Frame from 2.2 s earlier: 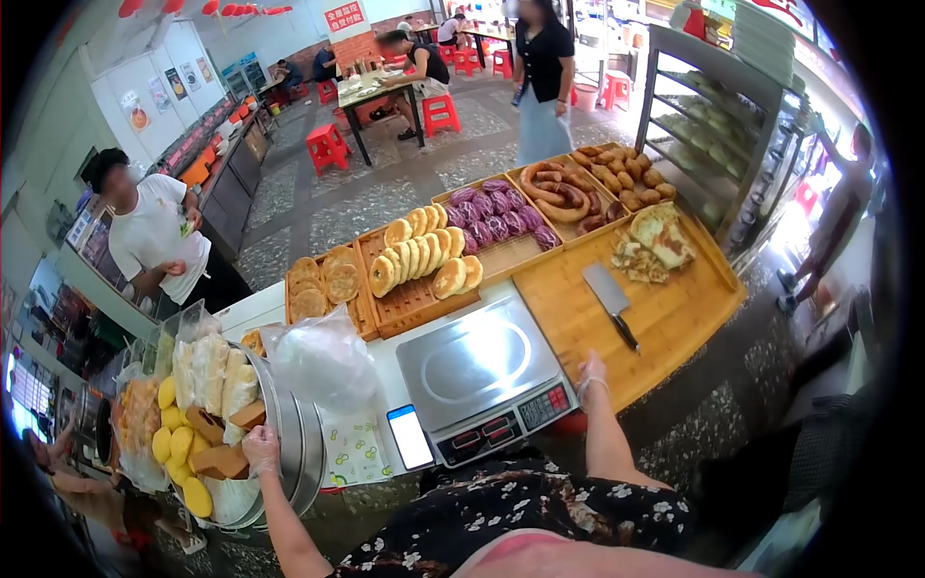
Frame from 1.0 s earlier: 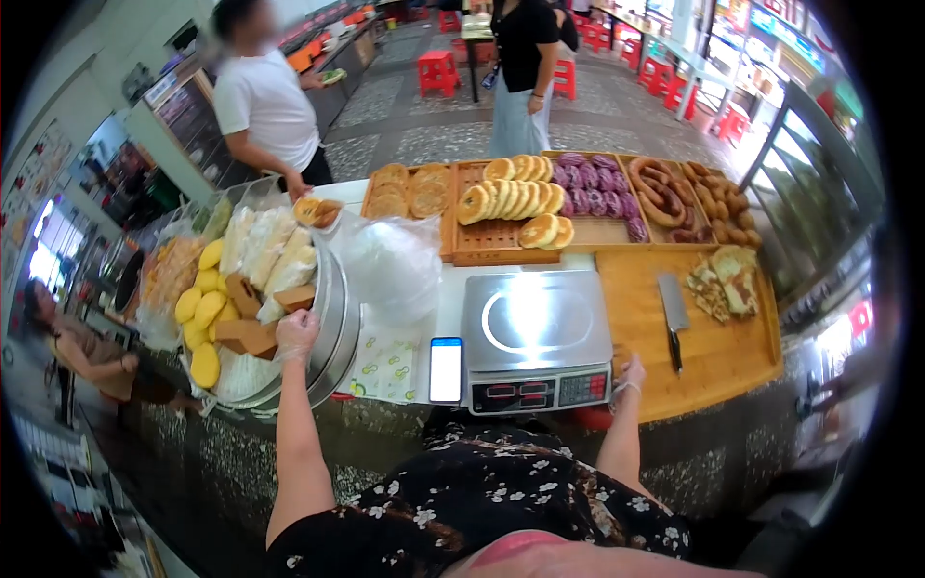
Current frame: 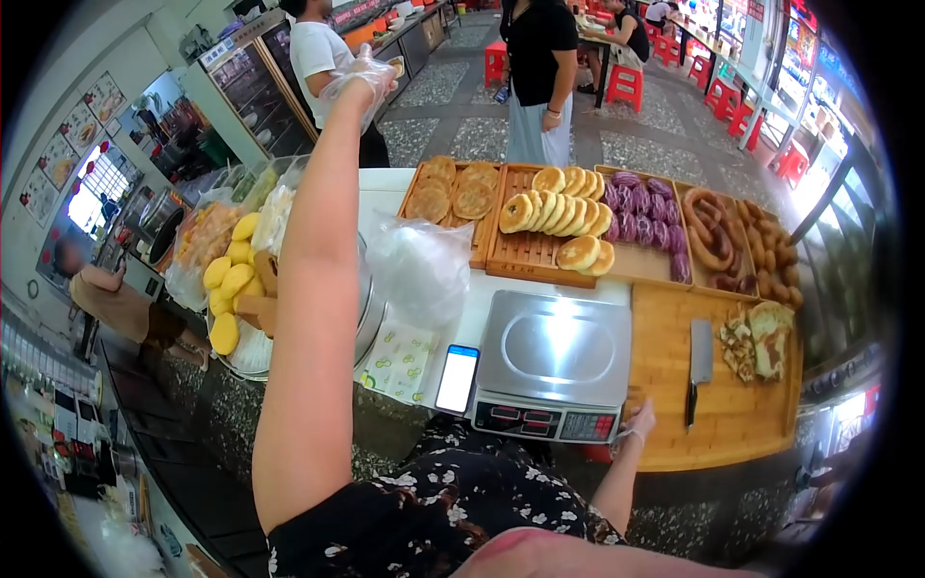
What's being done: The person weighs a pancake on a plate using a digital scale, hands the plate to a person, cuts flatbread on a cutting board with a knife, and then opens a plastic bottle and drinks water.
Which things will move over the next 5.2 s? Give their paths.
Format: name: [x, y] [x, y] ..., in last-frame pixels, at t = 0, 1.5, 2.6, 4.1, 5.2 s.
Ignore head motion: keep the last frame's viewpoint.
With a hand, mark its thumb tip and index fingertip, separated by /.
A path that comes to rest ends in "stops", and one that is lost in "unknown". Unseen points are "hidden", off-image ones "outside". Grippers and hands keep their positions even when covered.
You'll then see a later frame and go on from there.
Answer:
left hand: [395, 66]/[377, 52] [326, 310]/[324, 315] [314, 303]/[320, 315] stops

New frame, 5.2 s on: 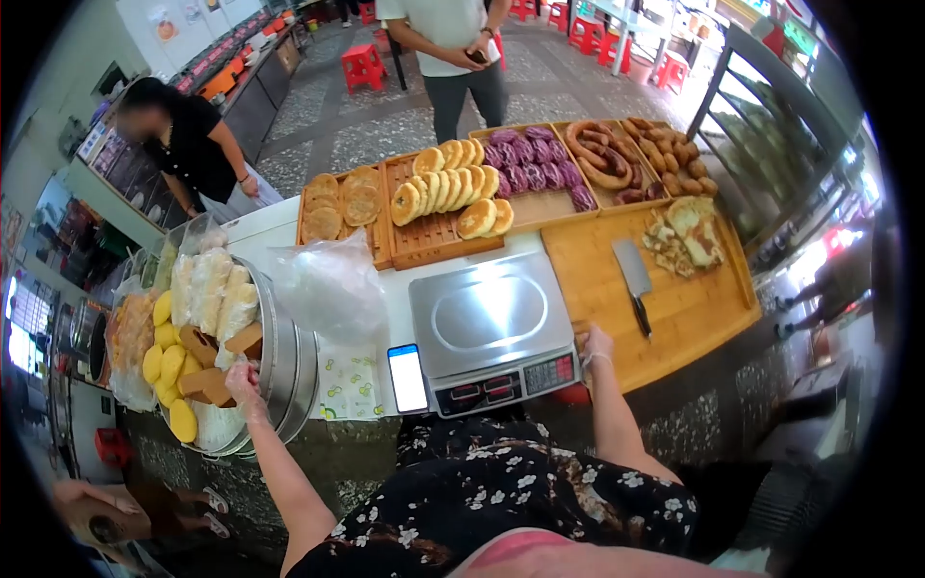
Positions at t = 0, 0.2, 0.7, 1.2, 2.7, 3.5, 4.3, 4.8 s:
left hand: [242, 361]/[250, 369] [242, 358]/[251, 368] [244, 358]/[253, 368] [243, 357]/[254, 367] [91, 348]/[90, 346] [262, 343]/[261, 351] stops

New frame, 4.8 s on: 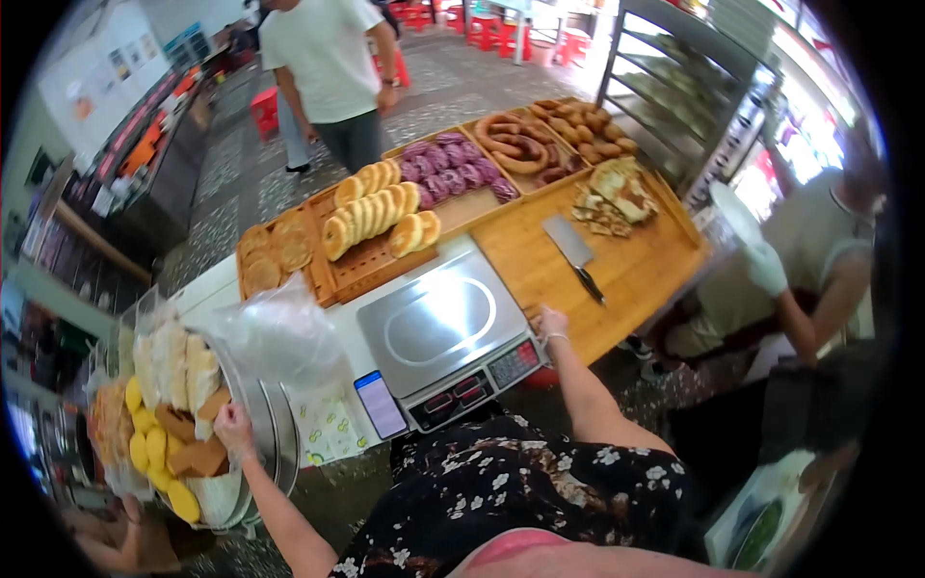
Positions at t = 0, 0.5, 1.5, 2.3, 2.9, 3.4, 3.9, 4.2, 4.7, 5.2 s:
right hand: [543, 304]/[538, 319] [545, 305]/[536, 321] [546, 304]/[536, 320] [545, 305]/[535, 320] [544, 304]/[535, 321] [543, 303]/[535, 320] [544, 304]/[536, 321] [553, 313]/[544, 327] [546, 340]/[531, 348] [565, 341]/[553, 349]

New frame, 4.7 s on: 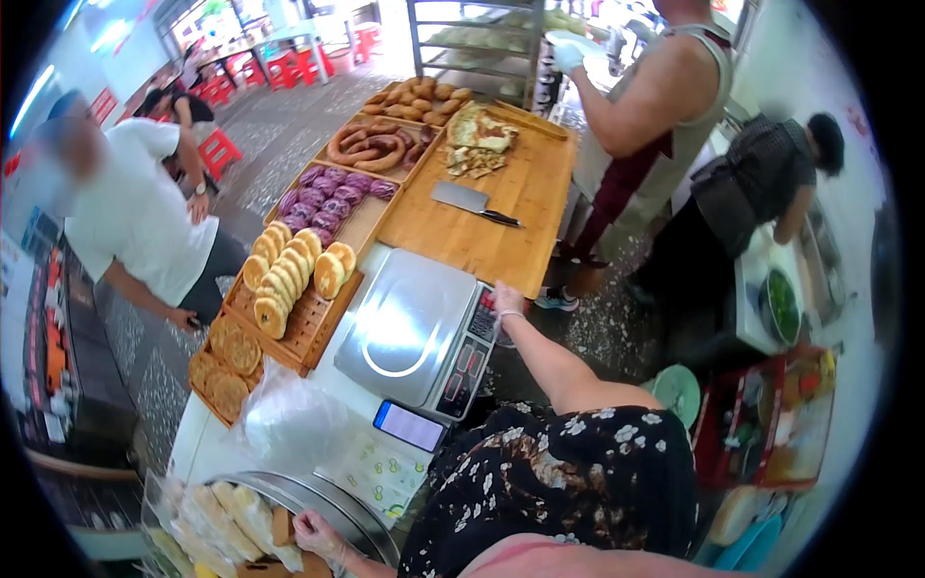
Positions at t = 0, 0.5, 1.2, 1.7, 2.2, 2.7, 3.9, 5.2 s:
left hand: [310, 512]/[312, 517] [303, 499]/[304, 502] [303, 500]/[305, 504] [302, 504]/[305, 508] [417, 569]/[420, 569] outside outside unknown
right hand: [497, 280]/[490, 295] [512, 273]/[506, 285] [511, 292]/[511, 296] [519, 310]/[518, 303] [330, 299]/[316, 282] outside unknown

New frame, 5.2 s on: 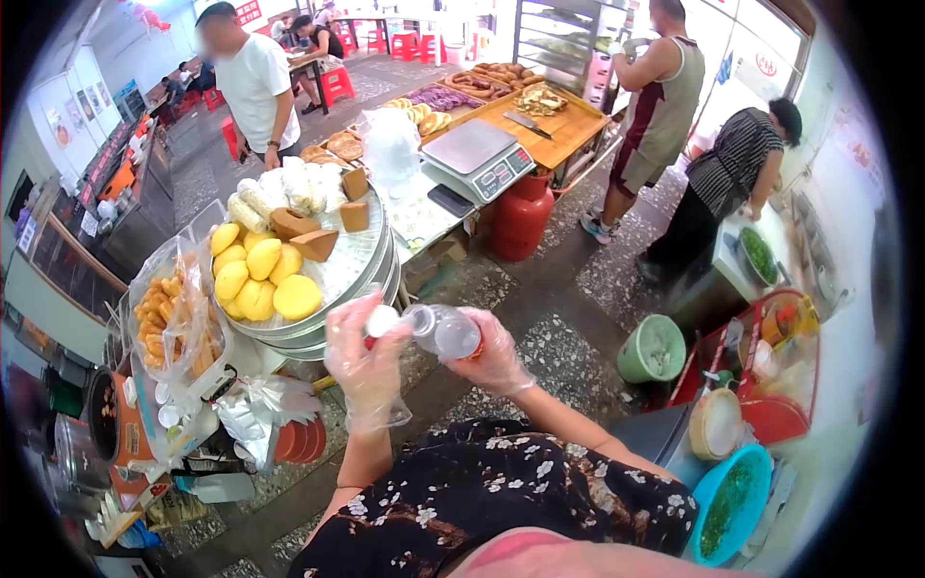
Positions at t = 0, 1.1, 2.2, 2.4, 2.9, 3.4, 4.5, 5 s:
clear plastic bottle with red label: [445, 332] [543, 273] [539, 234] [540, 231] [542, 229] [543, 230] [549, 238] [524, 274]
white bottle cap: [382, 321] [403, 409] [414, 395] [415, 393] [414, 394] [410, 401] [426, 369] [477, 270]
left hand: [407, 321]/[374, 298] [358, 374]/[374, 367] [369, 361]/[386, 357] [369, 360]/[386, 357] [371, 359]/[386, 357] [368, 361]/[384, 358] [395, 350]/[393, 342] [440, 293]/[418, 258]
right hand: [449, 356]/[464, 312] [541, 206]/[589, 141] [564, 128]/[637, 59] [552, 102]/[633, 44] [553, 100]/[646, 39] [552, 98]/[646, 35] [570, 129]/[671, 66] [526, 298]/[557, 235]

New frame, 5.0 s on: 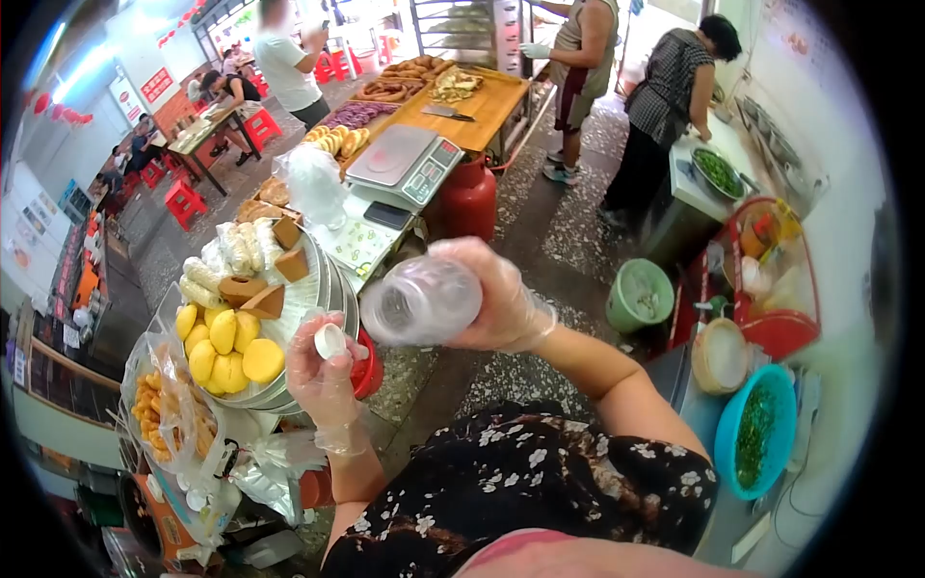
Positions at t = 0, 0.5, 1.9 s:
clear plastic bottle with red label: [425, 301] [521, 336] [751, 516]
white bottle cap: [330, 341] [475, 308] [772, 509]
left hand: [342, 348]/[314, 318] [480, 316]/[473, 300] [646, 389]/[660, 377]
right hand: [434, 325]/[442, 253] [544, 364]/[558, 327] [736, 507]/[748, 523]

